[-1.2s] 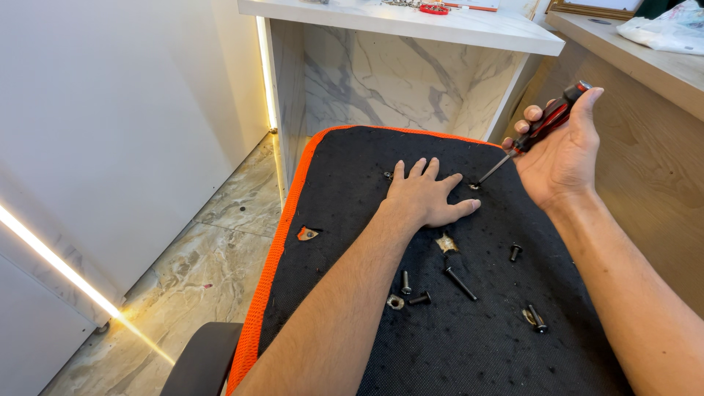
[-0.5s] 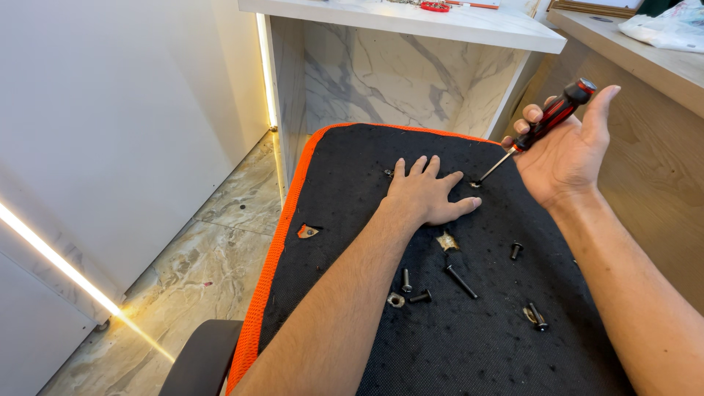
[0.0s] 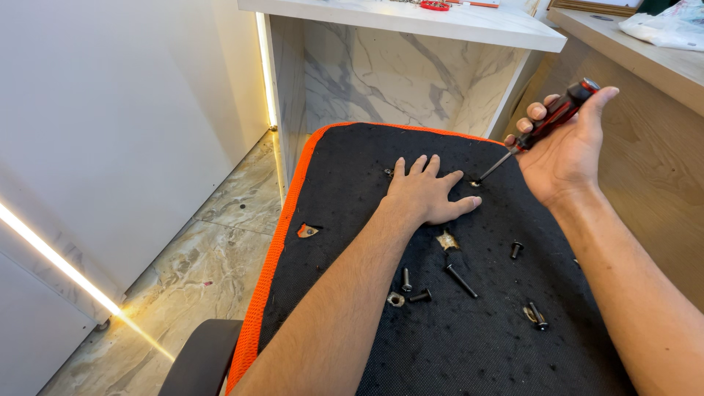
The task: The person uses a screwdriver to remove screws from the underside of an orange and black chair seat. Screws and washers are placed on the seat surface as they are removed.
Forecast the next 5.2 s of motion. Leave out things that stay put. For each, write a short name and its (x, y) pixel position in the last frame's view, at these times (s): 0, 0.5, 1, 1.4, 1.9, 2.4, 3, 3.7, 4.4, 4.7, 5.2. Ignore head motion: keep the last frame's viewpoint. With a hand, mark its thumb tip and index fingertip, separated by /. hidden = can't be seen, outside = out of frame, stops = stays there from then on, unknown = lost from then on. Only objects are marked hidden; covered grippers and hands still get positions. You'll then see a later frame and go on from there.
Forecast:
red and black screwdriver: (544, 124) (543, 124) (545, 125) (545, 124) (548, 128) (547, 123) (548, 123) (543, 126) (512, 132) (495, 174) (490, 171)
right hand: (626, 93)/(554, 110) (632, 88)/(548, 109) (627, 96)/(557, 113) (630, 87)/(553, 110) (629, 95)/(553, 117) (626, 92)/(560, 110) (626, 89)/(555, 102) (626, 92)/(552, 121) (485, 138)/(501, 132) (476, 189)/(493, 174) (474, 186)/(490, 184)

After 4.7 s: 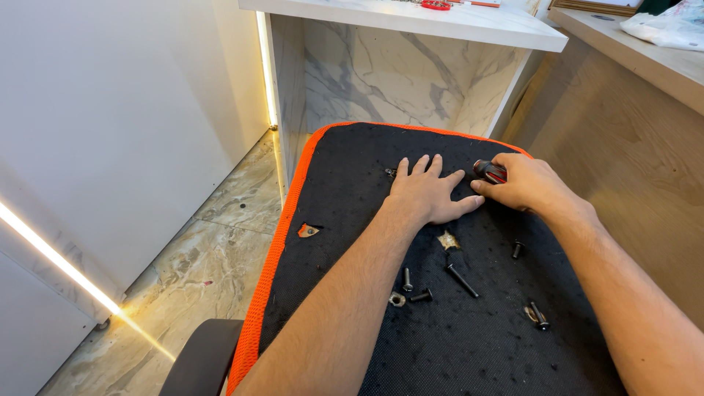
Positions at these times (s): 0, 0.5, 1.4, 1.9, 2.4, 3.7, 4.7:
red and black screwdriver: (494, 173) (490, 170) (491, 172) (506, 162) (546, 188) (542, 186) (538, 178)
left hand: (481, 202)/(459, 172) (480, 202)/(459, 172) (481, 201)/(460, 173) (479, 201)/(474, 183) (475, 189)/(478, 181) (476, 187)/(476, 171) (481, 192)/(474, 174)
right hand: (475, 188)/(493, 173) (474, 185)/(490, 183) (477, 185)/(496, 189) (486, 169)/(509, 179) (513, 163)/(521, 183) (509, 164)/(519, 182) (508, 167)/(517, 183)

